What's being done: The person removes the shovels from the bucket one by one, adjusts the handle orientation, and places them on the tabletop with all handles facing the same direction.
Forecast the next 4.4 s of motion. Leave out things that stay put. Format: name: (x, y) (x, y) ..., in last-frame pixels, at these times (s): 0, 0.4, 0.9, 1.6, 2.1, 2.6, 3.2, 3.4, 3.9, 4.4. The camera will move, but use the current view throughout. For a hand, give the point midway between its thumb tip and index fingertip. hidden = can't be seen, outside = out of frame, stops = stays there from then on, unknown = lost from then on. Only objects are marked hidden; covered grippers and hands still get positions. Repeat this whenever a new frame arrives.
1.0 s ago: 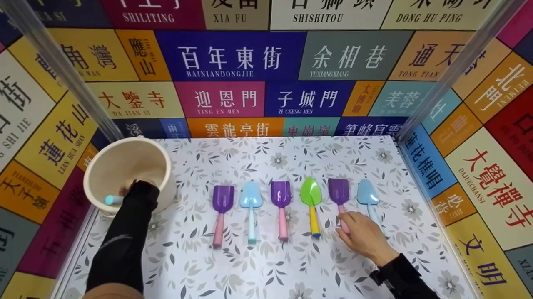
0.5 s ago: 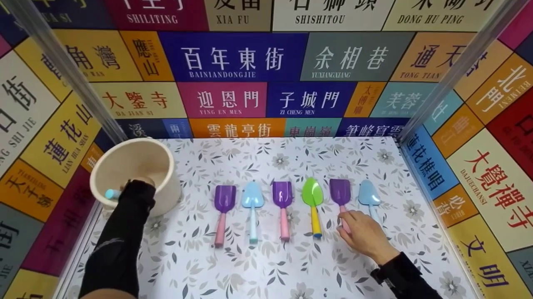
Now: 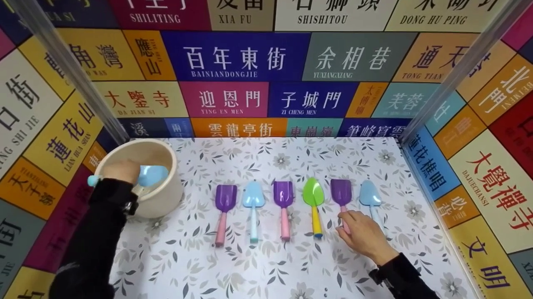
light blue plastic shovel: (137, 177) (131, 175) (135, 180) (173, 185) (188, 203) (193, 214) (193, 213) (192, 213) (192, 214) hidden
left hand: (136, 170) (130, 179) (138, 185) (180, 189) (194, 207) (198, 217) stops
right hand: (343, 218) (344, 218) (345, 217) (343, 219) (332, 223) (313, 236) (302, 248) (302, 249) (305, 244) unknown

